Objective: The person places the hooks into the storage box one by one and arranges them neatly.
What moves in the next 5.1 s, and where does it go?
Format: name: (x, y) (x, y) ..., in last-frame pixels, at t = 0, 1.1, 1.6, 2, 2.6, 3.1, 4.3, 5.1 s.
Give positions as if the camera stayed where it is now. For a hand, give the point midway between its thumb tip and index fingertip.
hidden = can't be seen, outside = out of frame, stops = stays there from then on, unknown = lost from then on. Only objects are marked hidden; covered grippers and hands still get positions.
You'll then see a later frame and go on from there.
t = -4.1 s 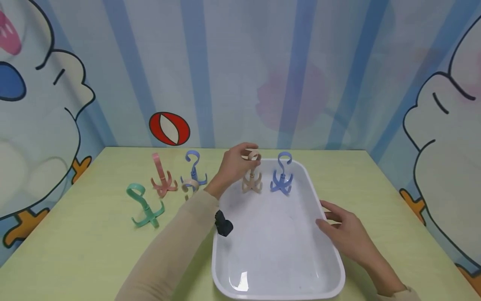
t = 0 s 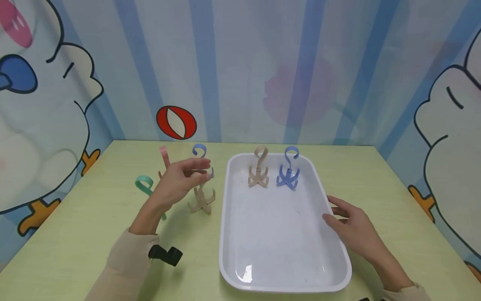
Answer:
beige plastic hook: (201, 195) (200, 196) (201, 197) (202, 197) (203, 197) (204, 196) (215, 190) (244, 188)
left hand: (211, 168) (210, 175) (210, 175) (210, 177) (209, 172) (210, 171) (220, 164) (250, 163)

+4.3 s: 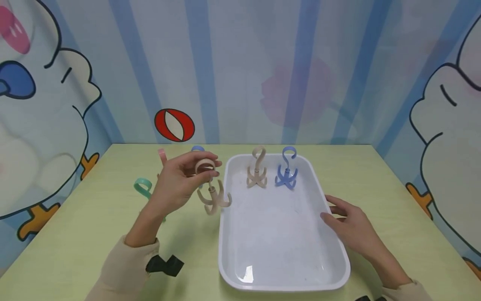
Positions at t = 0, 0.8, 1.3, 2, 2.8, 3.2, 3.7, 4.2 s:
beige plastic hook: (213, 191) (242, 188) (262, 188) (276, 187) (285, 191) (286, 191) (287, 192) (290, 194)
left hand: (218, 165) (248, 164) (271, 163) (285, 166) (293, 170) (293, 170) (295, 171) (299, 174)

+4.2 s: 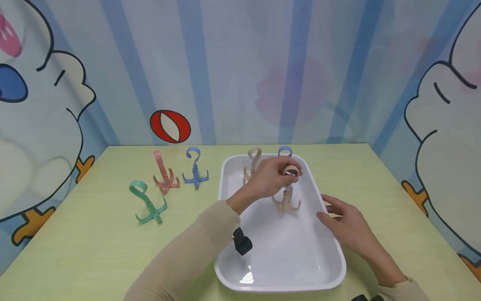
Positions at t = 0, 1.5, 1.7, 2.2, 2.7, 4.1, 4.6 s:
left hand: (295, 173) (300, 181) (300, 182) (293, 179) (285, 174) (247, 166) (237, 168)

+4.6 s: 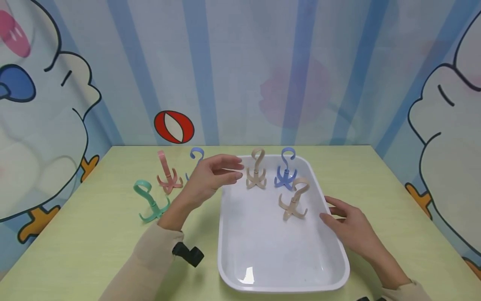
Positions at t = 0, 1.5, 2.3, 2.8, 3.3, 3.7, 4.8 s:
left hand: (240, 168) (216, 178) (199, 169) (186, 162) (176, 159) (168, 157) (160, 177)

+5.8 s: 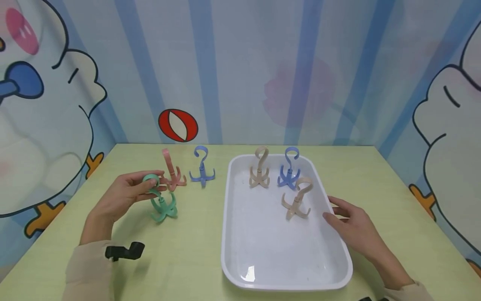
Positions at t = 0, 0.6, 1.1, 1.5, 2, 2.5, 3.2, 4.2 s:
green plastic hook: (161, 200) (168, 197) (174, 194) (178, 192) (192, 188) (203, 184) (224, 184) (251, 186)
left hand: (167, 175) (172, 169) (179, 166) (185, 165) (198, 160) (208, 157) (228, 158) (259, 164)

